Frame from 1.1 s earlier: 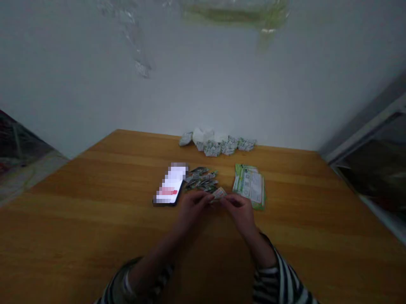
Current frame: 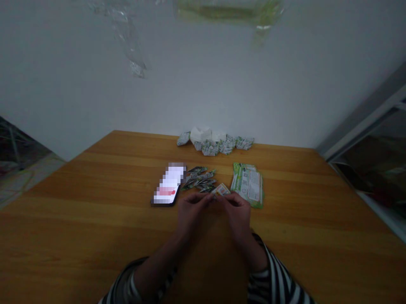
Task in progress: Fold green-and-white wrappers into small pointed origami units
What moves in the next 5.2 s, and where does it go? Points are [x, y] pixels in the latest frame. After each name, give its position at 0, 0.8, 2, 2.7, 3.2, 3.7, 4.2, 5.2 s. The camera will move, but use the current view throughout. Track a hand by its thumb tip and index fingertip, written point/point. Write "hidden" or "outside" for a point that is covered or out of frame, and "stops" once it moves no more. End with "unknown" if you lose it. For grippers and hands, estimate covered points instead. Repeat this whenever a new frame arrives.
small folded green-and-white wrapper: [220, 191] [220, 193] [217, 200] [217, 197] [210, 204] [217, 194] [220, 194] [219, 198]
left hand: [213, 196]/[212, 196] [212, 195]/[213, 194] [214, 197]/[213, 206] [210, 190]/[211, 202] [209, 190]/[215, 201] [212, 197]/[210, 195] [215, 196]/[209, 191] [215, 200]/[220, 194]
right hand: [219, 197]/[220, 201] [219, 196]/[221, 201] [215, 201]/[214, 187] [220, 197]/[217, 185] [215, 205]/[215, 204] [217, 201]/[220, 200] [221, 197]/[227, 188] [220, 195]/[215, 186]

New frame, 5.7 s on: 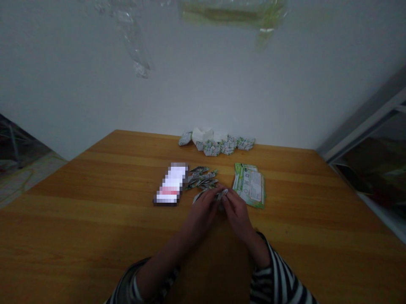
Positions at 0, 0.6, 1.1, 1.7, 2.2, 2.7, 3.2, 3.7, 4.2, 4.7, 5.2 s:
small folded green-and-white wrapper: [221, 196] [217, 196] [219, 192] [218, 193] [218, 193] [218, 193] [218, 193] [218, 193] [210, 187] [215, 197] [217, 202]
left hand: [218, 204]/[224, 190] [208, 196]/[215, 195] [218, 201]/[215, 189] [218, 202]/[215, 188] [218, 200]/[215, 188] [217, 200]/[214, 188] [218, 199]/[214, 188] [218, 199]/[215, 188] [209, 188]/[208, 181] [212, 192]/[211, 185] [217, 197]/[217, 195]
right hand: [223, 198]/[216, 190] [226, 195]/[226, 183] [226, 197]/[225, 186] [222, 201]/[221, 186] [222, 201]/[221, 186] [222, 201]/[221, 185] [222, 201]/[221, 186] [222, 201]/[221, 186] [216, 211]/[209, 189] [220, 199]/[220, 188] [221, 201]/[218, 189]

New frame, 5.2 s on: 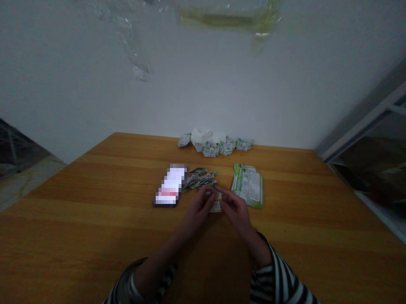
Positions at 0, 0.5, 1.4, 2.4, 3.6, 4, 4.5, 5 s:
small folded green-and-white wrapper: [216, 203] [217, 195] [220, 208] [219, 215] [218, 201] [220, 204] [218, 198] [221, 200]
left hand: [215, 197]/[216, 196] [213, 195]/[216, 199] [216, 196]/[219, 199] [202, 187]/[206, 185] [217, 198]/[219, 196] [219, 200]/[223, 201] [214, 203]/[219, 198] [216, 199]/[218, 190]
right hand: [220, 201]/[217, 189] [220, 200]/[218, 194] [221, 200]/[217, 191] [217, 215]/[213, 219] [223, 199]/[218, 190] [222, 198]/[216, 191] [215, 204]/[219, 186] [228, 195]/[226, 187]

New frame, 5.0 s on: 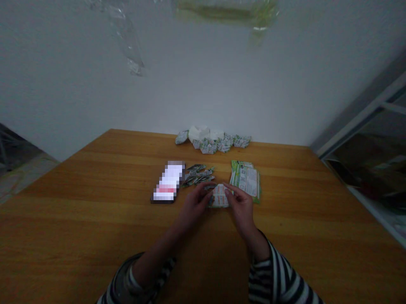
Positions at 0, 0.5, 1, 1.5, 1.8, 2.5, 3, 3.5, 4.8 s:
left hand: [214, 195]/[216, 186] [213, 192]/[212, 184] [212, 193]/[214, 192] [217, 200]/[216, 183] [216, 199]/[215, 182] [215, 198]/[216, 192] [211, 195]/[210, 185] [208, 187]/[209, 183] [208, 200]/[214, 200]
right hand: [226, 190]/[224, 183] [220, 195]/[218, 183] [222, 192]/[218, 187] [220, 201]/[221, 181] [218, 203]/[220, 182] [221, 198]/[220, 187] [225, 196]/[222, 182] [229, 193]/[225, 182] [219, 199]/[218, 200]

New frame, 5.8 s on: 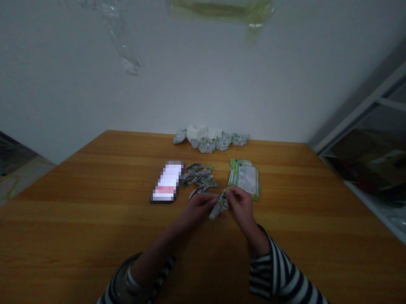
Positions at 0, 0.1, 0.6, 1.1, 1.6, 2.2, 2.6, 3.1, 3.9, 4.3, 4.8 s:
small folded green-and-white wrapper: [219, 204] [220, 205] [215, 200] [216, 197] stops
left hand: [220, 201]/[225, 207] [220, 201]/[226, 206] [215, 207]/[223, 202] [217, 199]/[220, 189] [219, 201]/[218, 195] [216, 194]/[215, 186] [214, 195]/[215, 183] [214, 203]/[221, 190] [210, 196]/[216, 196] [214, 196]/[218, 187] [216, 199]/[218, 188]
right hand: [226, 191]/[225, 196] [227, 191]/[225, 195] [210, 204]/[215, 180] [225, 196]/[219, 198] [226, 196]/[219, 200] [223, 195]/[221, 195] [223, 194]/[219, 192] [218, 194]/[214, 191] [217, 199]/[213, 189] [221, 200]/[218, 186] [224, 200]/[219, 190]

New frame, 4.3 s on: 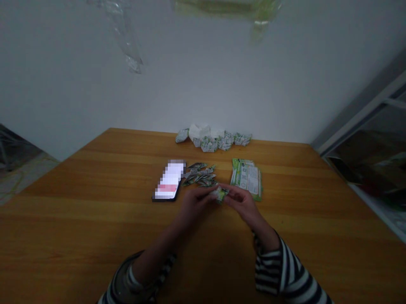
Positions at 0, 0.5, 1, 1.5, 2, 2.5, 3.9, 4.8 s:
left hand: [216, 196]/[220, 187] [218, 199]/[220, 188] [217, 203]/[220, 191] [215, 197]/[218, 194] [215, 196]/[214, 199] [219, 199]/[219, 198] [215, 197]/[213, 198] [212, 187]/[213, 199]
right hand: [223, 200]/[220, 186] [226, 200]/[221, 190] [223, 208]/[219, 195] [222, 200]/[218, 196] [223, 200]/[223, 201] [225, 198]/[219, 193] [224, 193]/[224, 197] [223, 194]/[222, 196]

